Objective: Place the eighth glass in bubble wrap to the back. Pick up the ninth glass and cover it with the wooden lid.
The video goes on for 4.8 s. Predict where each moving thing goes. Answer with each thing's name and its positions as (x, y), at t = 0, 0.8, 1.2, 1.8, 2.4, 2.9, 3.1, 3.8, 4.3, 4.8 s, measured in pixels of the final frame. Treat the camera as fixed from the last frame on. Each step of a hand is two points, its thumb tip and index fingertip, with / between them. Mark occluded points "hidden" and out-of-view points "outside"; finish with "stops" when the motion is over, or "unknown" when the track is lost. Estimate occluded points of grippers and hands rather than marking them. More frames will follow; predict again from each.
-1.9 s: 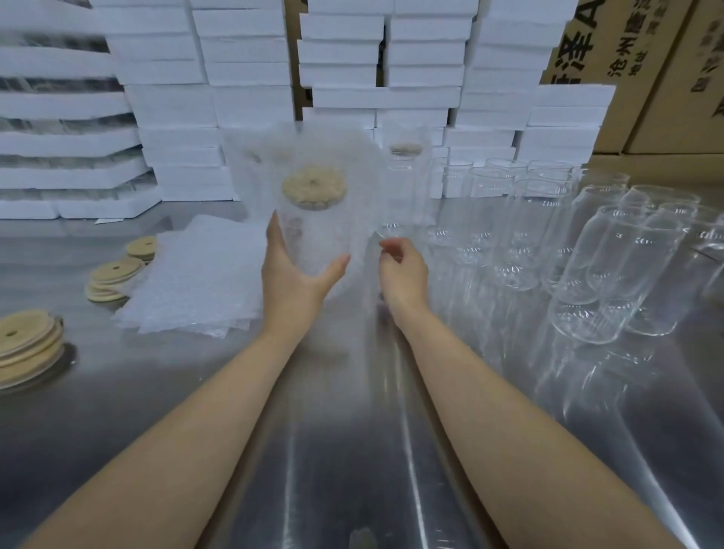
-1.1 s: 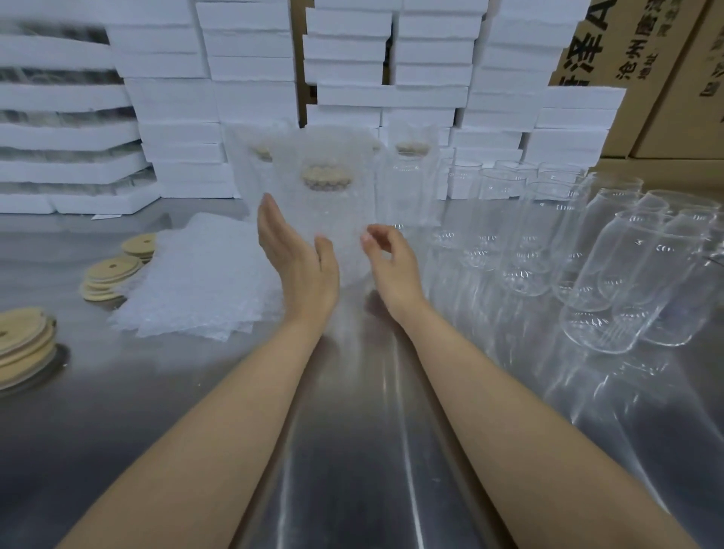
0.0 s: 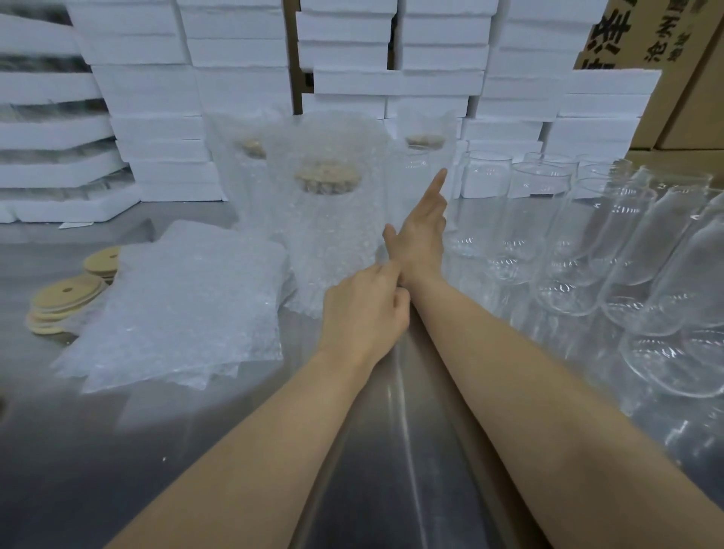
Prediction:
clear drinking glass: (416, 206) (430, 269) (399, 283) (391, 283) (390, 282) (373, 289) (376, 298) (374, 299) (394, 288) (423, 265)
round wooden lid: outside outside outside outside (53, 304) (204, 172) (312, 193) (361, 220) (396, 211) (428, 192)
round wooden lid: outside outside outside outside (113, 326) outside stops
left hand: (391, 280)/(393, 280) (348, 307)/(360, 315) (346, 311)/(358, 292) (35, 376)/outside (126, 329)/(114, 338) (169, 167)/(122, 142) (285, 180)/(283, 167) (390, 212)/(367, 189) (432, 252)/(390, 195) (250, 302)/(220, 302)
right hand: (393, 225)/(446, 172) (399, 312)/(458, 232) (375, 329)/(418, 240) (373, 330)/(422, 238) (368, 331)/(417, 239) (352, 340)/(397, 240) (352, 348)/(394, 242) (338, 363)/(377, 250) (354, 335)/(401, 240) (396, 303)/(460, 234)

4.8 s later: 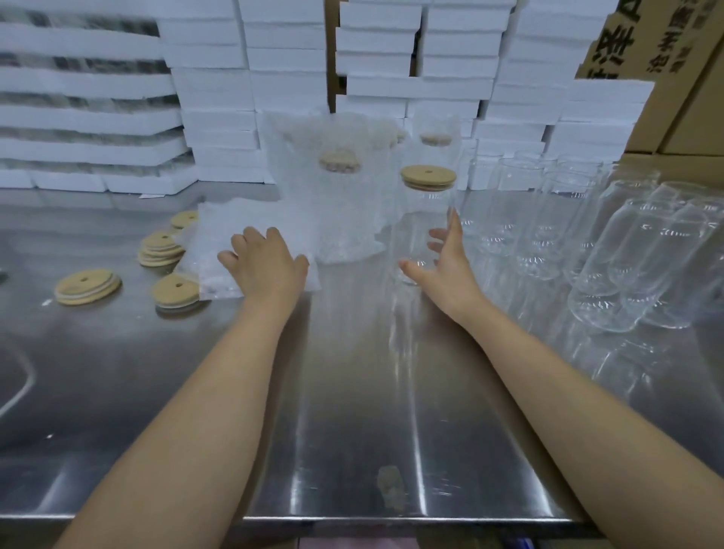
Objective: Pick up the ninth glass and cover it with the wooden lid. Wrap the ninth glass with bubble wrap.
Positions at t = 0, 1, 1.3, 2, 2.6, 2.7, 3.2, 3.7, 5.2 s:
clear drinking glass: (422, 230) (425, 227) (425, 227) (425, 227) (425, 227) (425, 227) (443, 228) (470, 224) (407, 249)
round wooden lid: (429, 177) (431, 175) (431, 175) (431, 175) (431, 175) (431, 175) (461, 180) (520, 180) (458, 229)
bubble wrap bag: (251, 240) (366, 218) (389, 211) (217, 45) (373, 246) (362, 261) (377, 249) (357, 272) (340, 273)
left hand: (295, 251)/(273, 250) (327, 175)/(317, 179) (327, 182)/(315, 197) (206, 99)/(206, 149) (379, 255)/(355, 256) (370, 264)/(364, 263) (375, 281)/(386, 281) (398, 281)/(389, 293) (438, 285)/(431, 186)
right hand: (401, 259)/(453, 210) (394, 232)/(409, 221) (444, 198)/(430, 202) (458, 228)/(469, 190) (428, 240)/(427, 237) (455, 216)/(453, 197) (424, 211)/(476, 182) (525, 179)/(522, 195) (435, 215)/(456, 238)

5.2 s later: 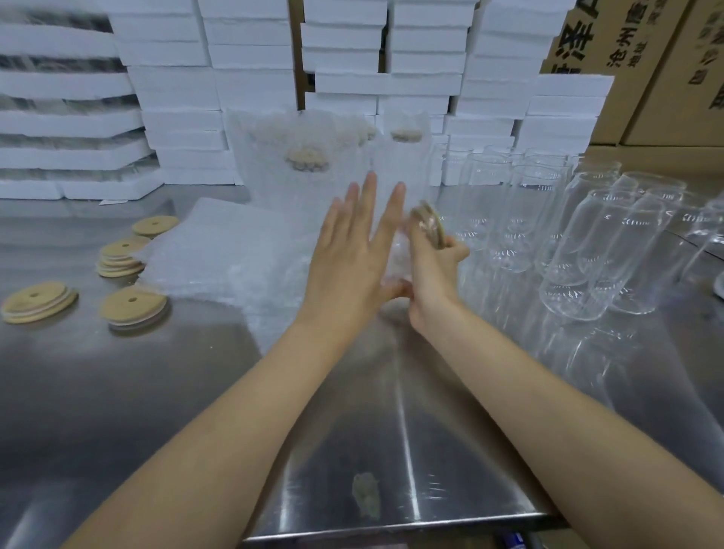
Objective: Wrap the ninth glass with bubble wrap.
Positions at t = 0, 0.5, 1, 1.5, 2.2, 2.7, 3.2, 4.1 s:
clear drinking glass: (379, 249) (367, 246) (340, 235) (368, 248) (398, 246) (412, 232) (385, 240) (384, 242)
round wooden lid: (429, 226) (409, 222) (362, 196) (365, 191) (414, 193) (437, 178) (389, 187) (388, 188)
bubble wrap bag: (305, 277) (344, 252) (339, 235) (370, 239) (395, 231) (412, 217) (383, 229) (384, 231)
left hand: (411, 283)/(399, 184) (376, 282)/(352, 194) (385, 246)/(301, 154) (399, 241)/(341, 192) (326, 217)/(339, 212) (340, 279)/(366, 281) (329, 280)/(329, 290) (403, 286)/(336, 208)
right hand: (406, 213)/(429, 235) (377, 222)/(406, 226) (392, 200)/(386, 202) (441, 174)/(427, 182) (398, 218)/(420, 198) (423, 204)/(434, 180) (383, 208)/(393, 196) (419, 288)/(418, 292)

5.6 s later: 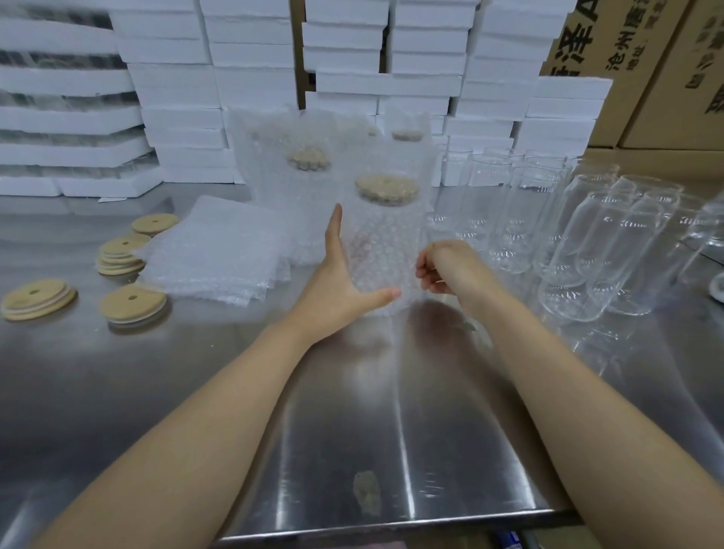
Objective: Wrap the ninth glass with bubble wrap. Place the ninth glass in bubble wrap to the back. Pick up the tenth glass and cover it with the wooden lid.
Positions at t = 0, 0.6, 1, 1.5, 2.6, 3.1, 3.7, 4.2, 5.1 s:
clear drinking glass: (382, 240) (413, 198) (410, 184) (406, 171) (397, 176) stops
round wooden lid: (386, 188) (412, 160) (411, 149) (408, 142) (400, 141) stops
bubble wrap bag: (382, 229) (412, 187) (408, 174) (406, 162) (398, 167) stops
clear drinking glass: hidden (454, 184) (454, 184) (454, 184) (447, 180) (455, 94) (341, 235) (343, 235) (354, 235)
left hand: (403, 295)/(342, 205) (437, 224)/(372, 187) (422, 200)/(373, 174) (395, 179)/(381, 174) (451, 162)/(468, 139) (445, 92)/(460, 57) (306, 207)/(323, 168) (302, 205)/(321, 202) (300, 233)/(304, 252)
right hand: (429, 266)/(416, 265) (437, 229)/(426, 219) (420, 206)/(424, 195) (404, 198)/(417, 180) (414, 229)/(414, 236) (422, 238)/(406, 234) (353, 306)/(356, 222) (320, 281)/(348, 229) (329, 279)/(366, 230)

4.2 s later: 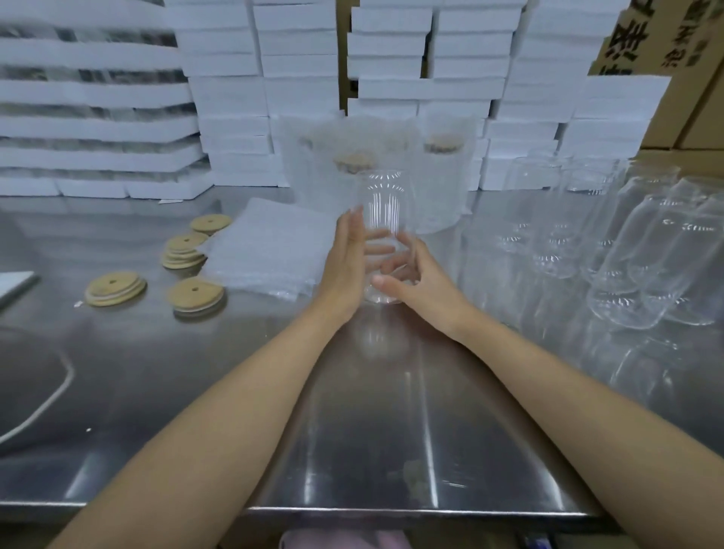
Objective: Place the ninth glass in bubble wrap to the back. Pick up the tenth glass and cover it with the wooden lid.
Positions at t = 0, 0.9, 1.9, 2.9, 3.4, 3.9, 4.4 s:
round wooden lid: (197, 295) (197, 295) (206, 178) (368, 198) (377, 196) (427, 179) (429, 178)
clear drinking glass: (387, 235) (396, 236) (374, 239) (390, 239) (397, 235) (423, 230) (424, 229)
left hand: (352, 206)/(367, 204) (346, 233)/(349, 251) (236, 181)/(174, 158) (357, 189)/(371, 173) (364, 193)/(373, 163) (277, 250)/(274, 249) (271, 229)/(270, 230)
right hand: (367, 278)/(391, 230) (373, 278)/(408, 231) (371, 292)/(398, 224) (375, 287)/(405, 219) (380, 281)/(413, 217) (396, 271)/(434, 230) (396, 269)/(440, 228)

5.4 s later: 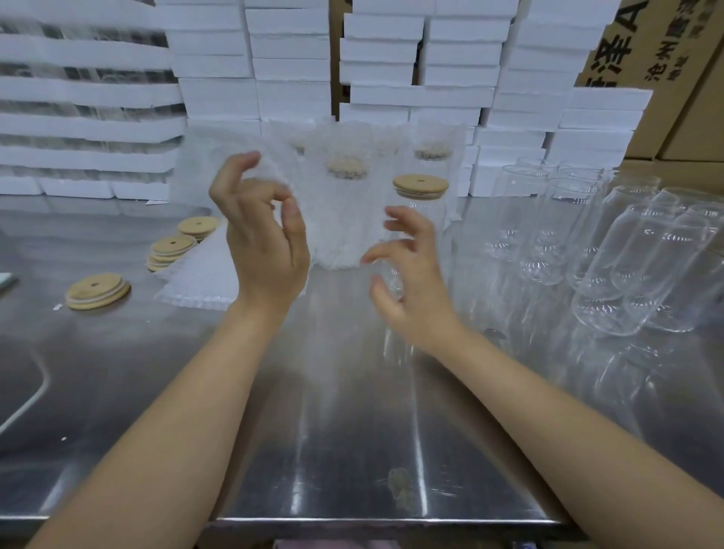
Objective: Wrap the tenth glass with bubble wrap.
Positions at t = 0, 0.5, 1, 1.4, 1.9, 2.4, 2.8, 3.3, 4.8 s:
bubble wrap bag: (238, 187) (354, 221) (336, 225) (322, 253) (339, 239) (346, 221) (321, 219) (375, 246) (322, 245)
left hand: (283, 190)/(286, 186) (310, 208)/(263, 164) (277, 196)/(296, 209) (283, 259)/(274, 244) (296, 213)/(293, 232) (294, 211)/(300, 207) (235, 181)/(266, 211) (390, 263)/(364, 190) (356, 244)/(359, 249)
right hand: (375, 273)/(363, 250) (399, 249)/(391, 238) (369, 256)/(403, 205) (376, 265)/(399, 213) (386, 243)/(402, 259) (404, 229)/(394, 261) (360, 265)/(357, 280) (385, 242)/(383, 238) (364, 283)/(349, 259)

